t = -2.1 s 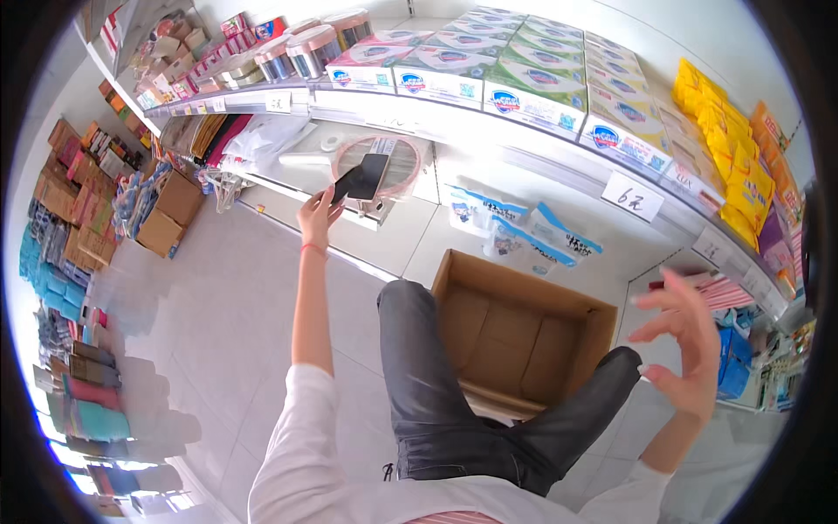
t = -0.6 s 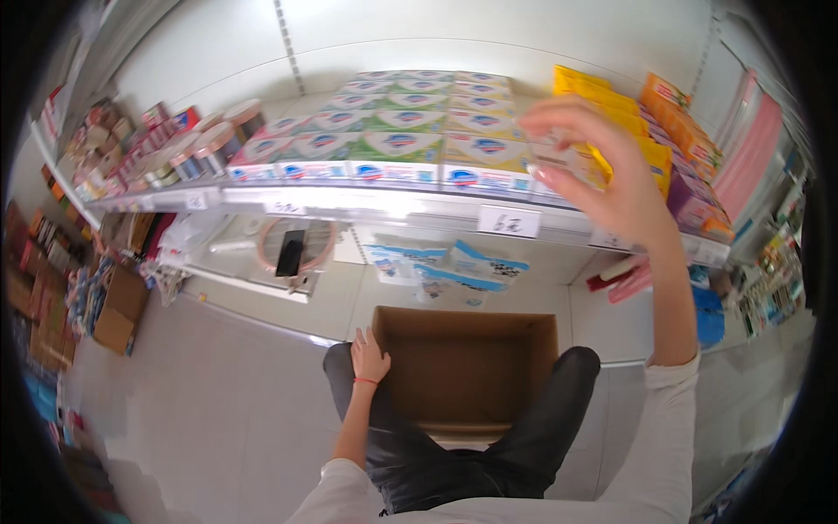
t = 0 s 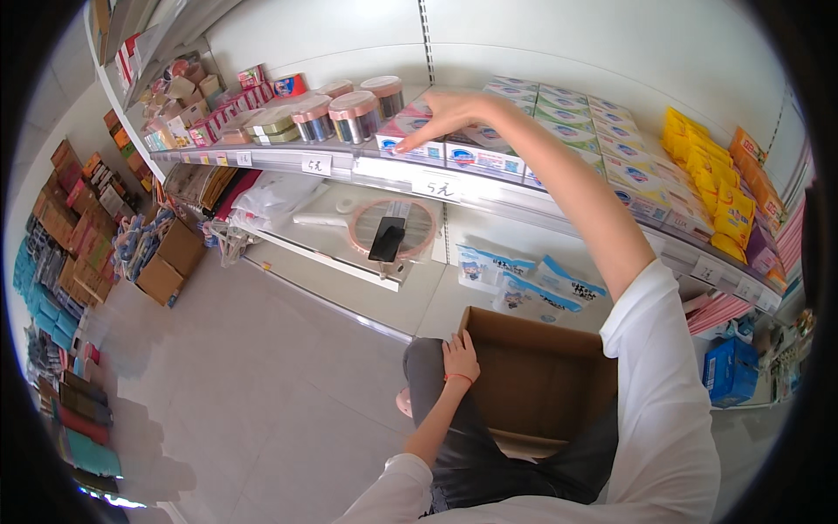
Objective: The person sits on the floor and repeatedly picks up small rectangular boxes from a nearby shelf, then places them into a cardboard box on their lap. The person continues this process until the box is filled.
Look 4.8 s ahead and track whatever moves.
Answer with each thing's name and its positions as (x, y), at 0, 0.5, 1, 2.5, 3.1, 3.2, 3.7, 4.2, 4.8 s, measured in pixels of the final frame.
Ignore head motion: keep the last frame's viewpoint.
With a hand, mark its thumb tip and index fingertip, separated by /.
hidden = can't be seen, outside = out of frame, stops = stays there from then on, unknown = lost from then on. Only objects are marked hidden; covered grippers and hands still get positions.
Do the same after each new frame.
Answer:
pink soap box: (411, 138) (415, 126) (417, 310) (480, 395) (470, 404) (470, 406) (470, 412) (459, 403) hidden
pink soap box: (422, 109) (414, 102) (411, 234) (553, 396) (540, 409) (539, 410) (541, 410) (541, 400) (484, 393)
left hand: (472, 359)/(463, 330) (474, 359)/(463, 330) (473, 351)/(468, 331) (474, 397)/(475, 382) (452, 403)/(456, 397) (454, 404)/(458, 399) (458, 412)/(458, 411) (506, 416)/(521, 396) (461, 394)/(464, 380)
right hand: (409, 156)/(437, 122) (405, 136)/(428, 93) (456, 329)/(412, 204) (547, 402)/(556, 406) (527, 423)/(537, 414) (525, 424)/(534, 414) (526, 425)/(535, 416) (523, 403)/(523, 405) (527, 411)/(528, 411)

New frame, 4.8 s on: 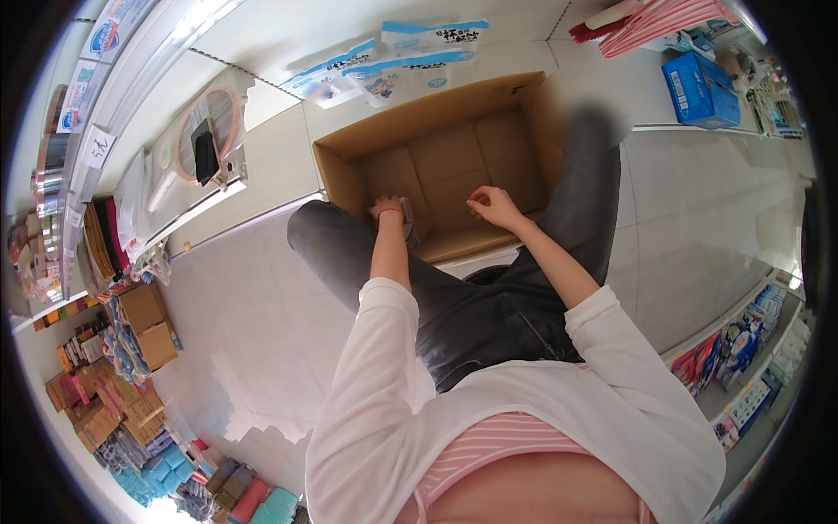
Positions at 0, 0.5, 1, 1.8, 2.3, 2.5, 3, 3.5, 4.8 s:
teal and white soap box: (58, 109) (58, 109) (58, 109) (114, 58) (126, 48) (118, 55) (104, 51) (34, 214) (398, 180)
left hand: (400, 213)/(394, 196) (403, 212)/(395, 209) (442, 199)/(437, 198) (452, 206)/(449, 200) (449, 207)/(446, 202) (450, 206)/(446, 201) (450, 207)/(448, 201) (445, 208)/(440, 205) (399, 181)/(382, 170)
right hand: (470, 203)/(472, 201) (469, 208)/(471, 204) (161, 143)/(114, 138) (82, 116)/(106, 30) (85, 119)/(117, 55) (84, 117)/(108, 61) (66, 115)/(87, 65) unknown

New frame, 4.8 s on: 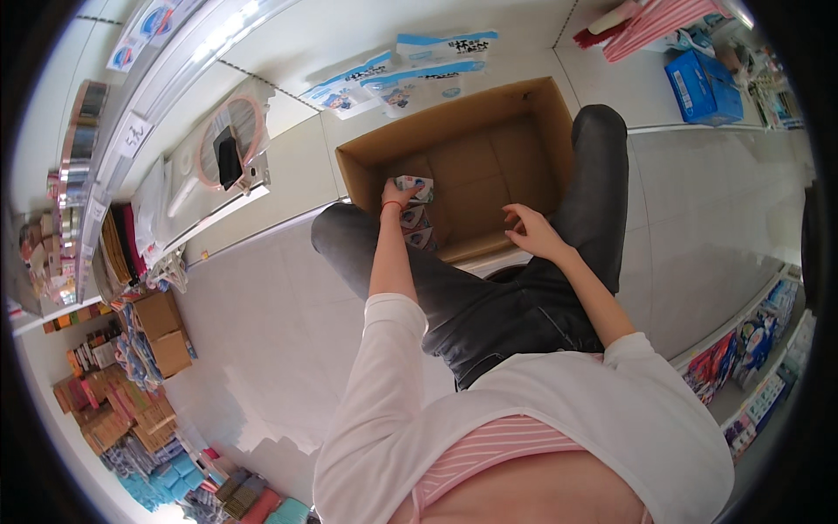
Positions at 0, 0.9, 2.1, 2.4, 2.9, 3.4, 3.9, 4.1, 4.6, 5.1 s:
teal and white soap box: (132, 33) (132, 33) (132, 33) (162, 30) (150, 39) (149, 47) (80, 52) (84, 236) (404, 172) (407, 179)
left hand: (416, 189)/(399, 179) (403, 195)/(395, 183) (95, 93)/(103, 50) outside (169, 12)/outside (147, 47)/(146, 24) (89, 60)/(68, 71) (126, 185)/(115, 135) (412, 185)/(395, 163) (404, 183)/(400, 160)
right hand: (509, 231)/(506, 210) (509, 230)/(506, 211) (500, 233)/(498, 221) (501, 232)/(498, 221) (501, 232)/(500, 223) stops

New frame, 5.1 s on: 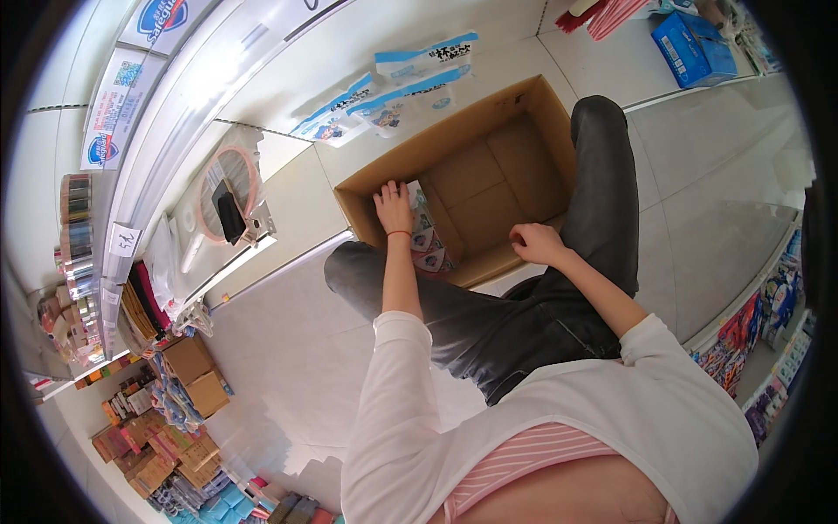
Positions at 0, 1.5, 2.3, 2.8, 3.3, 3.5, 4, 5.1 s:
left hand: (409, 206)/(401, 184) (397, 201)/(391, 192) (411, 215)/(399, 185) (427, 225)/(404, 190) (443, 221)/(420, 201) (435, 187)/(407, 183) (387, 161)/(395, 157) (377, 159)/(384, 156)
right hand: (517, 246)/(515, 239) (517, 244)/(516, 239) (518, 244)/(516, 239) (520, 243)/(518, 238) (429, 211)/(414, 201) (251, 219)/(195, 233) (104, 131)/(67, 137) (501, 81)/(504, 93)

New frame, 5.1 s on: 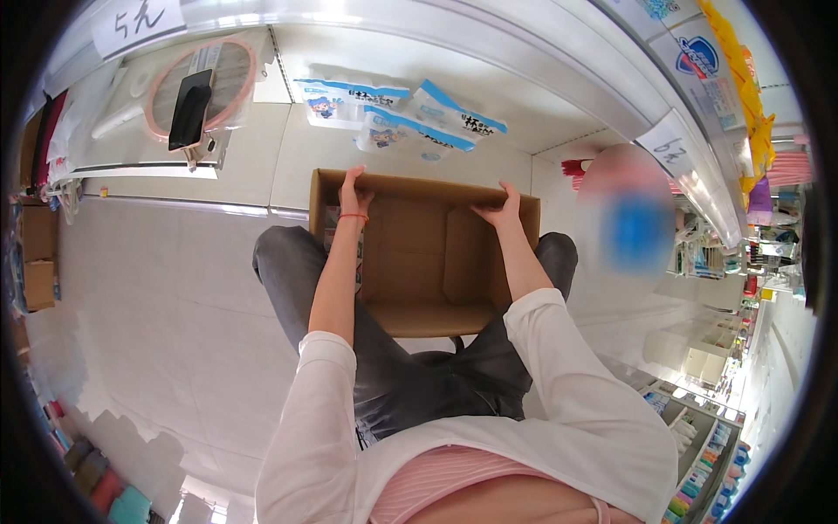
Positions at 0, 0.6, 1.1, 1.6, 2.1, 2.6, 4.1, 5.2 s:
left hand: (357, 169)/(360, 169) (354, 167)/(359, 173) (362, 158)/(357, 184) (363, 171)/(362, 176) (362, 169)/(365, 174) (352, 217)/(344, 216) (406, 282)/(397, 271) (400, 282)/(393, 274)
right hand: (503, 179)/(491, 187) (498, 184)/(487, 187) (485, 176)/(468, 181) (468, 184)/(458, 184) (468, 182)/(456, 182) (458, 221)/(440, 222) unknown

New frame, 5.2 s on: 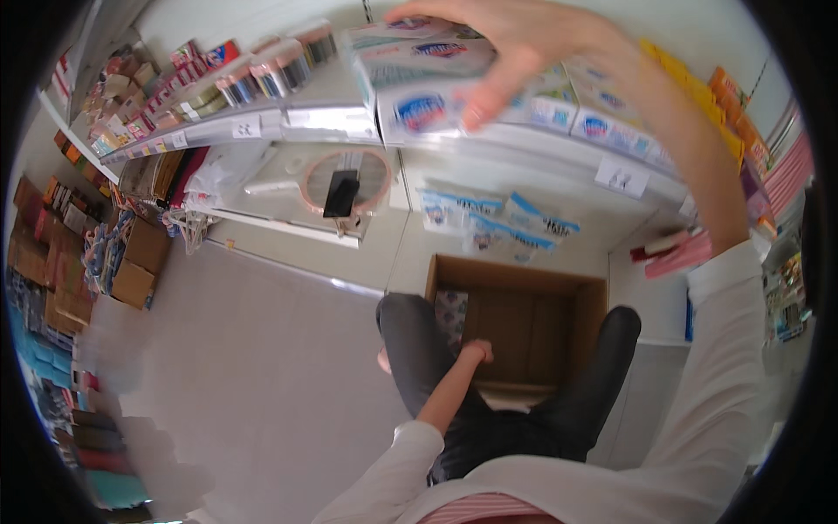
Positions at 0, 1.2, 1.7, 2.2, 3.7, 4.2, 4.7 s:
teal and white soap box: (439, 89) (504, 365) (472, 361) stops
teal and white soap box: (412, 34) (513, 340) (508, 358) (513, 356) (473, 346) stops
left hand: (492, 357)/(487, 352) (512, 347)/(504, 348) (478, 359)/(471, 348) (467, 355)/(468, 350) (488, 380)/(474, 361) (488, 374)/(465, 351) (485, 374)/(469, 348)
right hand: (500, 135)/(410, 31) (522, 336)/(518, 335) (508, 360)/(522, 350) (513, 358)/(530, 351) (484, 346)/(488, 338) (488, 360)/(487, 353) (487, 366)/(485, 357)

